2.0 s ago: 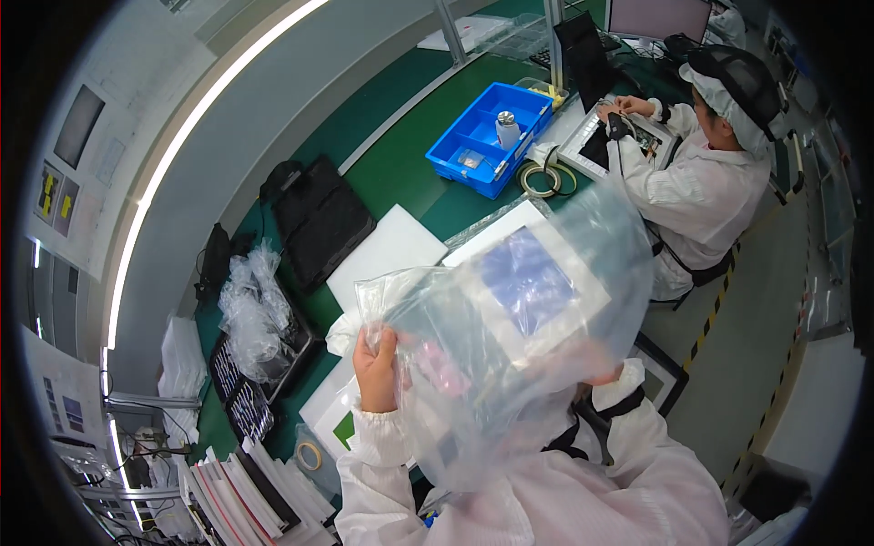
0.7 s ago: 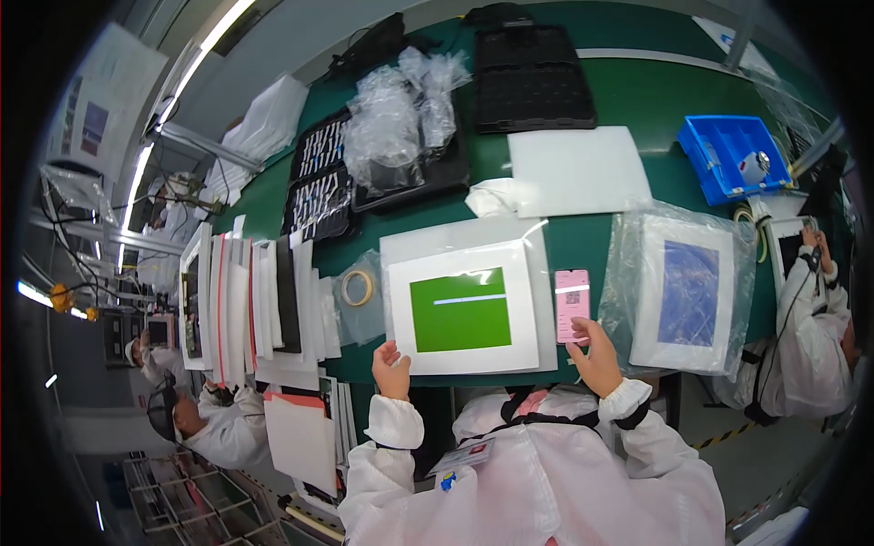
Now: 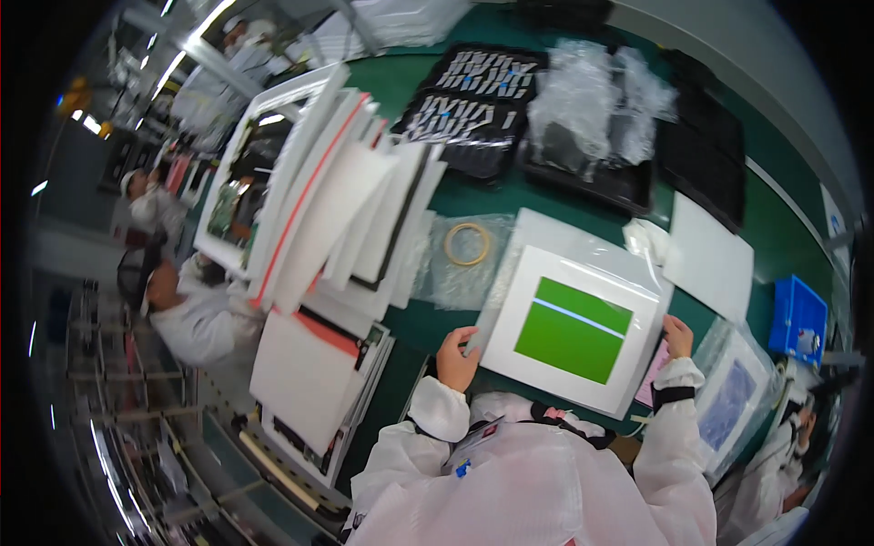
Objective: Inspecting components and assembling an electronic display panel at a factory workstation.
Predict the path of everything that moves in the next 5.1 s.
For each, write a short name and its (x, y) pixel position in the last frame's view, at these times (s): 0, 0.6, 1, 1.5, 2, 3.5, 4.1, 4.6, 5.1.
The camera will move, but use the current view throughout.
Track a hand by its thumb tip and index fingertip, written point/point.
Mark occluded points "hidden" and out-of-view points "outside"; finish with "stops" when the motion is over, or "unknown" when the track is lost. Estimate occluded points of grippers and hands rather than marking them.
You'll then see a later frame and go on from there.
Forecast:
white display panel with green screen: (572, 330) (576, 319) (566, 318) (565, 322) (565, 326) (567, 330) (582, 332) (709, 280) (705, 267)
clear protective film: (578, 314) (578, 314) (576, 308) (583, 312) (609, 253) (498, 159) stops
left hand: (477, 350)/(474, 330) (389, 394)/(378, 382) (376, 357)/(367, 343) (496, 307)/(486, 304) (503, 305)/(490, 315) (494, 312)/(489, 313) (499, 303)/(500, 310) (659, 255)/(658, 251) (649, 248)/(644, 245)
right hand: (666, 316)/(665, 319) (659, 293)/(662, 306) (644, 308)/(651, 303) (645, 323)/(648, 321) (639, 244)/(632, 232) (620, 364)/(629, 356) (632, 377)/(636, 367) (739, 324)/(736, 321) (734, 307)/(731, 305)

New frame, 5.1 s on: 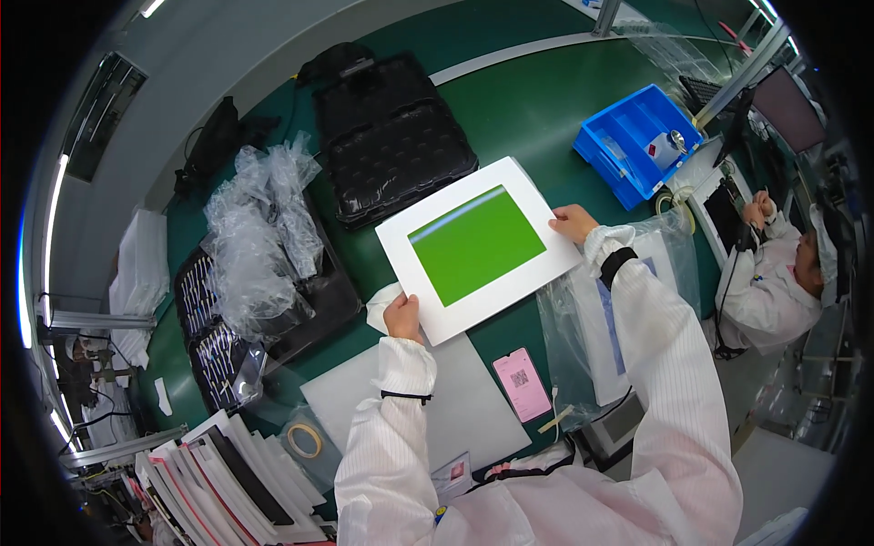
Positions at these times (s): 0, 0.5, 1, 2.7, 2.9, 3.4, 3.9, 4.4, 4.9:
white panel with blue screen in clear plastic bag: (610, 317) (610, 317) (625, 309) (633, 313) (625, 310) (638, 327) stops
left hand: (413, 294)/(412, 290) (404, 306)/(392, 287) (554, 357)/(553, 334) (583, 414)/(585, 404) (597, 418)/(599, 410) (427, 471)/(425, 468) outside outside outside
right hand: (549, 226)/(548, 222) (638, 387)/(651, 376) (658, 342)/(654, 342) (672, 344)/(665, 343) (663, 340)/(658, 339) (661, 339)/(658, 339) (445, 397)/(449, 391) (406, 447)/(402, 426) (437, 437)/(434, 413)

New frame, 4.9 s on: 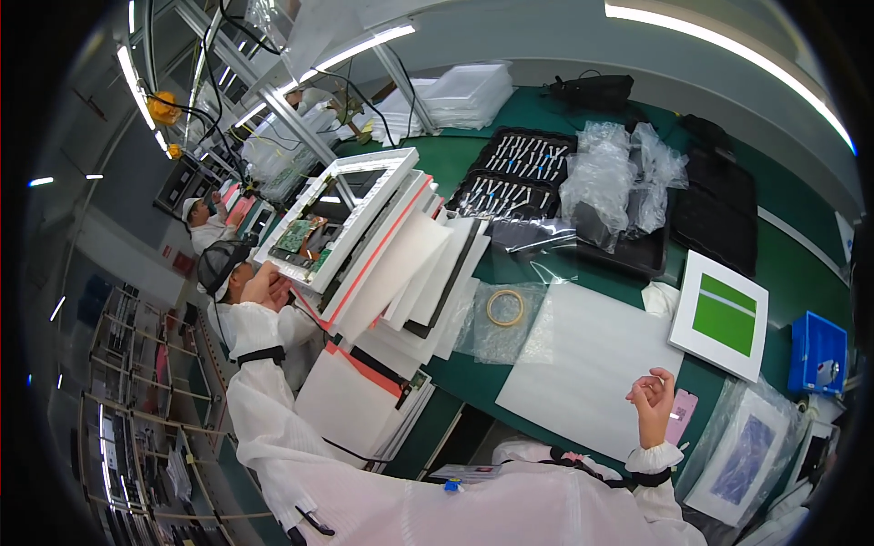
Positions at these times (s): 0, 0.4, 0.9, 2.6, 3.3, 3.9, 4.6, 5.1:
white display housing with circuit boards: (332, 214) (327, 216) (321, 197) (608, 366) (597, 371) (597, 362) stops
small white ribbon cable with blue tip: hidden hidden hidden hidden hidden hidden (506, 198) (608, 333)
left hand: (276, 264)/(279, 272) (271, 256)/(275, 258) (263, 273)/(263, 264) (516, 389)/(524, 392) (531, 295)/(530, 296) (511, 209)/(505, 206) (508, 210)/(504, 208) (607, 316)/(614, 310)
right hand: (636, 387)/(651, 370) (640, 393)/(655, 376) (641, 397)/(655, 380) (659, 384)/(663, 364) (648, 377)/(665, 358) (658, 398)/(670, 383) (650, 396)/(664, 379) (617, 348)/(603, 344)

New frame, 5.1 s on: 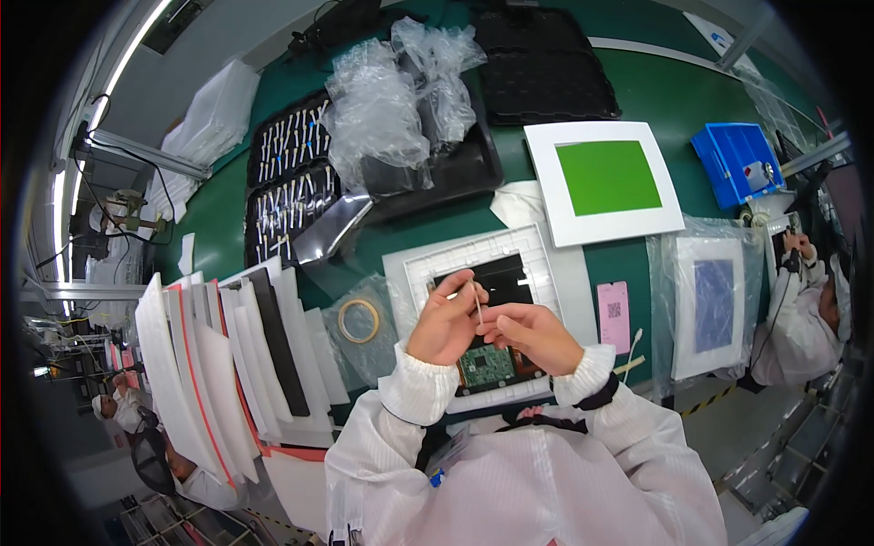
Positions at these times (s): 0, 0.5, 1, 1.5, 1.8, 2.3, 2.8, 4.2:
small white ribbon cable with blue tip: (478, 304) (509, 343) (545, 341) (547, 346) (553, 349) (559, 348) (553, 351) (641, 387)
left hand: (465, 286)/(470, 271) (483, 348)/(490, 346) (480, 357)/(474, 348) (471, 361)/(463, 356) (458, 364)/(449, 360) (456, 367)/(445, 359) (498, 345)/(492, 346) (406, 387)/(387, 375)
right hand: (498, 319)/(481, 318) (513, 344)/(506, 348) (538, 347)/(537, 348) (539, 348)/(539, 354) (546, 350)/(545, 356) (552, 352)/(550, 354) (545, 354)/(543, 356) (633, 378)/(634, 376)

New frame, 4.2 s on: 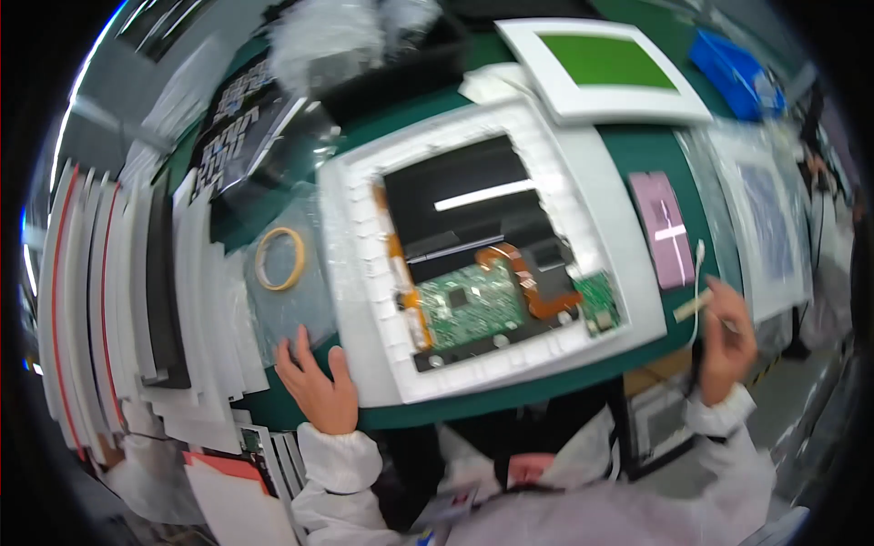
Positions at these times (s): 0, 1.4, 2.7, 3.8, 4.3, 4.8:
small white ribbon cable with blue tip: (725, 322) (714, 257) (673, 347) (562, 407) (310, 350) (319, 356)
left hand: (343, 360)/(311, 337) (589, 269)/(588, 259) (517, 374)/(527, 369) (536, 420)/(538, 406) (333, 367)/(338, 368) (325, 364)/(330, 362)
right hand: (710, 310)/(711, 306) (703, 259)/(704, 258) (652, 352)/(652, 344) (552, 422)/(549, 412) (605, 434)/(610, 434) (617, 461)/(616, 468)

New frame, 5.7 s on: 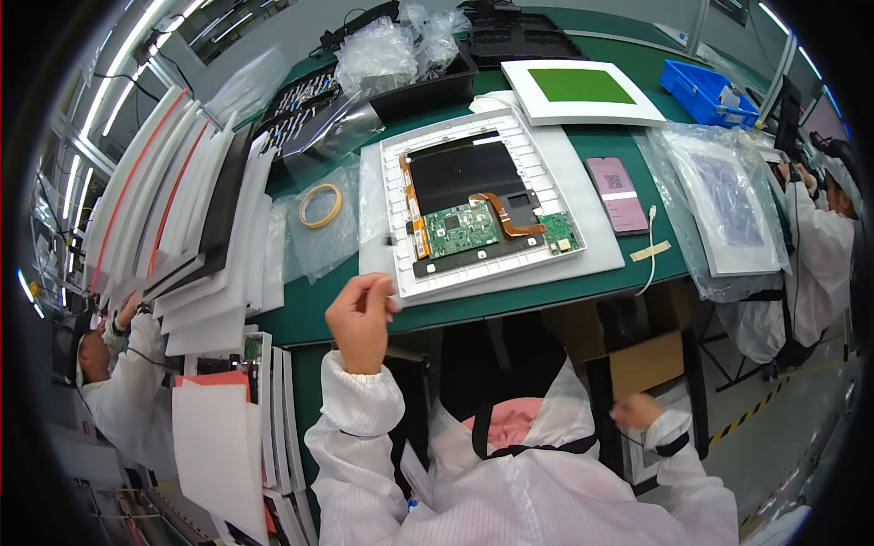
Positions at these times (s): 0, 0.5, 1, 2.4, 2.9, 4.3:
white display housing with circuit boards: (474, 199) (474, 199) (476, 201) (472, 201) (471, 198) (459, 211)
small white ribbon cable with blue tip: (386, 284) (504, 256) (602, 234) (523, 212) (539, 194) (482, 227)
left hand: (387, 278)/(392, 280) (509, 311)/(504, 302) (404, 284)/(397, 266) (413, 254)/(405, 233) (388, 264)/(368, 238) (384, 257)/(381, 241)
right hand: (614, 415)/(620, 417) (536, 317)/(537, 304) (597, 233)/(594, 236) (524, 215)/(527, 221) (542, 195)/(546, 200) (491, 223)/(496, 228)

